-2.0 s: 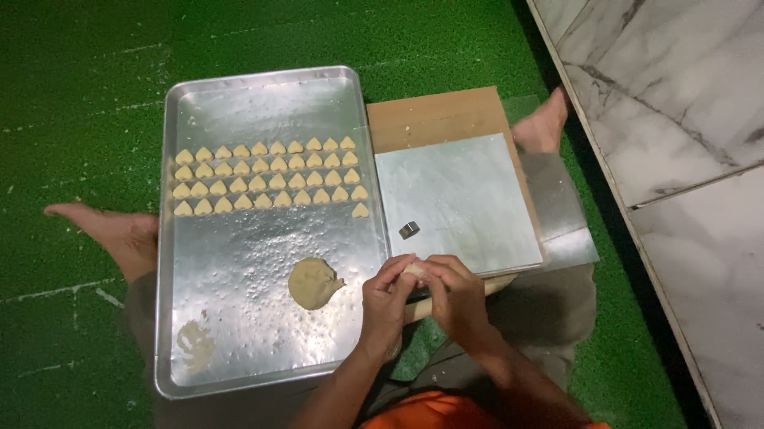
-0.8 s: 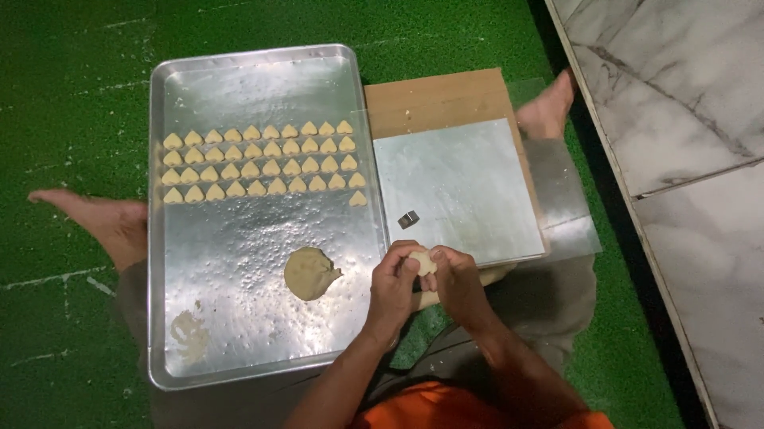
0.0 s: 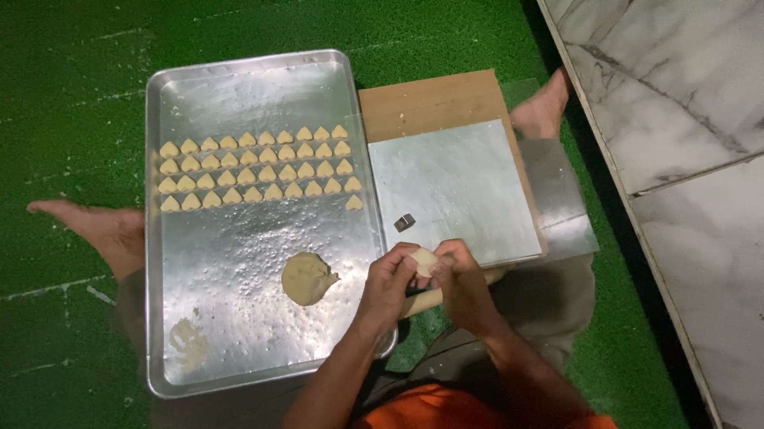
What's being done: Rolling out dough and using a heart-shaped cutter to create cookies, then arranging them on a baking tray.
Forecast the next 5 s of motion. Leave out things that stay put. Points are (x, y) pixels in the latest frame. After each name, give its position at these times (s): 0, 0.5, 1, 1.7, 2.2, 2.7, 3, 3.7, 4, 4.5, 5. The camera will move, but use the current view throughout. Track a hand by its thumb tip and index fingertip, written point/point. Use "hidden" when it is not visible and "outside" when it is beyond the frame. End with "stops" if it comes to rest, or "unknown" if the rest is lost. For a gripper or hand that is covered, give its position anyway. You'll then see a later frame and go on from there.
small piece of dough: (424, 262) (423, 252) (422, 254) (418, 264) (391, 267) (404, 253) (413, 242) stops
metal heart-shaped cookie cutter: (405, 222) (405, 222) (405, 222) (405, 222) (405, 222) (455, 210) (491, 209) (498, 181) stops
wooden rolling pin: (444, 293) (444, 293) (444, 293) (444, 293) (444, 293) (444, 293) (444, 293) (444, 293) (433, 303) (398, 281) (404, 232)
left hand: (414, 257)/(430, 260) (414, 259)/(412, 238) (416, 253)/(422, 255) (422, 268)/(421, 257) (396, 263)/(392, 249) (402, 254)/(399, 234) (412, 234)/(418, 224) (408, 276)/(409, 256) (400, 326)/(398, 312) (307, 281)/(320, 277) (337, 233)/(337, 253)
right hand: (437, 259)/(435, 250) (425, 262)/(427, 235) (434, 242)/(424, 231) (425, 262)/(418, 256) (422, 247)/(423, 237) (460, 207)/(456, 199) (492, 203)/(488, 195) (451, 307)/(448, 293) (448, 315)/(444, 294) (447, 284)/(450, 289) (445, 247)/(447, 228)

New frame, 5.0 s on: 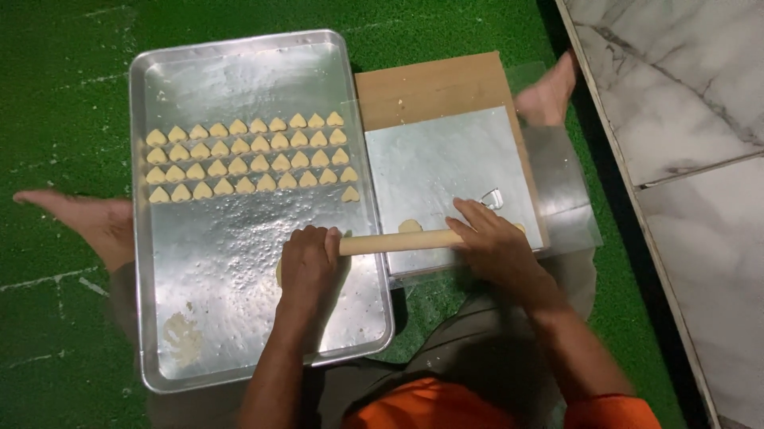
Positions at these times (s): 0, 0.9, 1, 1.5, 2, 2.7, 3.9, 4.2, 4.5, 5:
wooden rolling pin: (412, 241) (408, 206) (409, 208) (416, 244) (404, 206) (406, 228) (401, 205) (403, 234) (405, 228) (400, 218)
left hand: (337, 228)/(337, 247) (337, 167)/(317, 149) (339, 170)/(323, 153) (352, 240)/(342, 217) (337, 164)/(317, 140) (354, 215)/(340, 190) (342, 161)/(326, 139) (350, 221)/(336, 197) (351, 216)/(339, 190) (346, 194)/(333, 170)
right hand: (450, 241)/(453, 220) (446, 162)/(448, 137) (446, 167)/(449, 142) (450, 231)/(460, 201) (444, 150)/(450, 122) (443, 196)/(448, 164) (435, 156)/(445, 125) (437, 221)/(448, 186) (440, 204)/(446, 173) (427, 189)/(437, 153)

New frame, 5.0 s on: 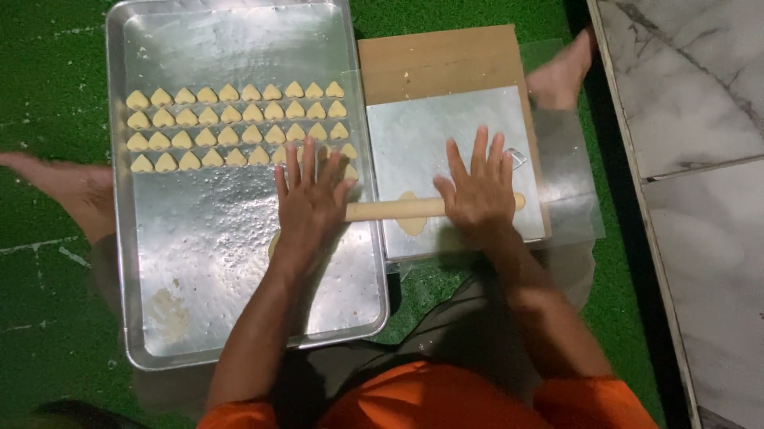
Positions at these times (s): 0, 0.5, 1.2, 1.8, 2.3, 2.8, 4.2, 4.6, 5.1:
wooden rolling pin: (409, 209) (409, 199) (408, 208) (410, 243) (415, 289) (421, 288) (437, 281) stops
left hand: (351, 178)/(338, 152) (353, 157)/(333, 128) (355, 179)/(337, 148) (363, 260)/(344, 225) (358, 318)/(361, 294) (381, 312)/(387, 291) (404, 233)/(410, 204) (408, 231)/(412, 208) (412, 231)/(414, 207)
right hand: (437, 177)/(450, 139) (443, 153)/(455, 119) (438, 181)/(450, 144) (442, 256)/(452, 217) (440, 258)/(441, 248) (410, 200)/(409, 204) (432, 195)/(423, 200) (431, 222)/(430, 206) (425, 232)/(427, 202)

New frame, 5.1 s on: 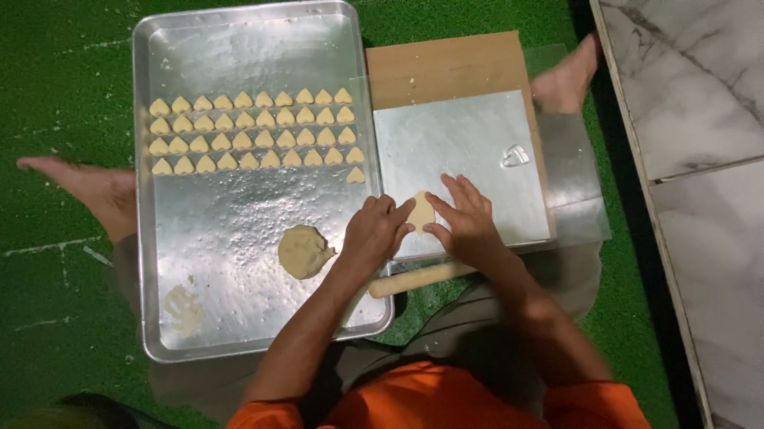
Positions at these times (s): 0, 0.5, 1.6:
metal heart-shaped cookie cutter: (514, 156) (514, 156) (424, 243)
left hand: (412, 225)/(413, 202) (411, 228)/(405, 204) (411, 253)/(415, 239)
right hand: (425, 227)/(427, 197) (505, 181)/(515, 166) (427, 260)/(429, 240)

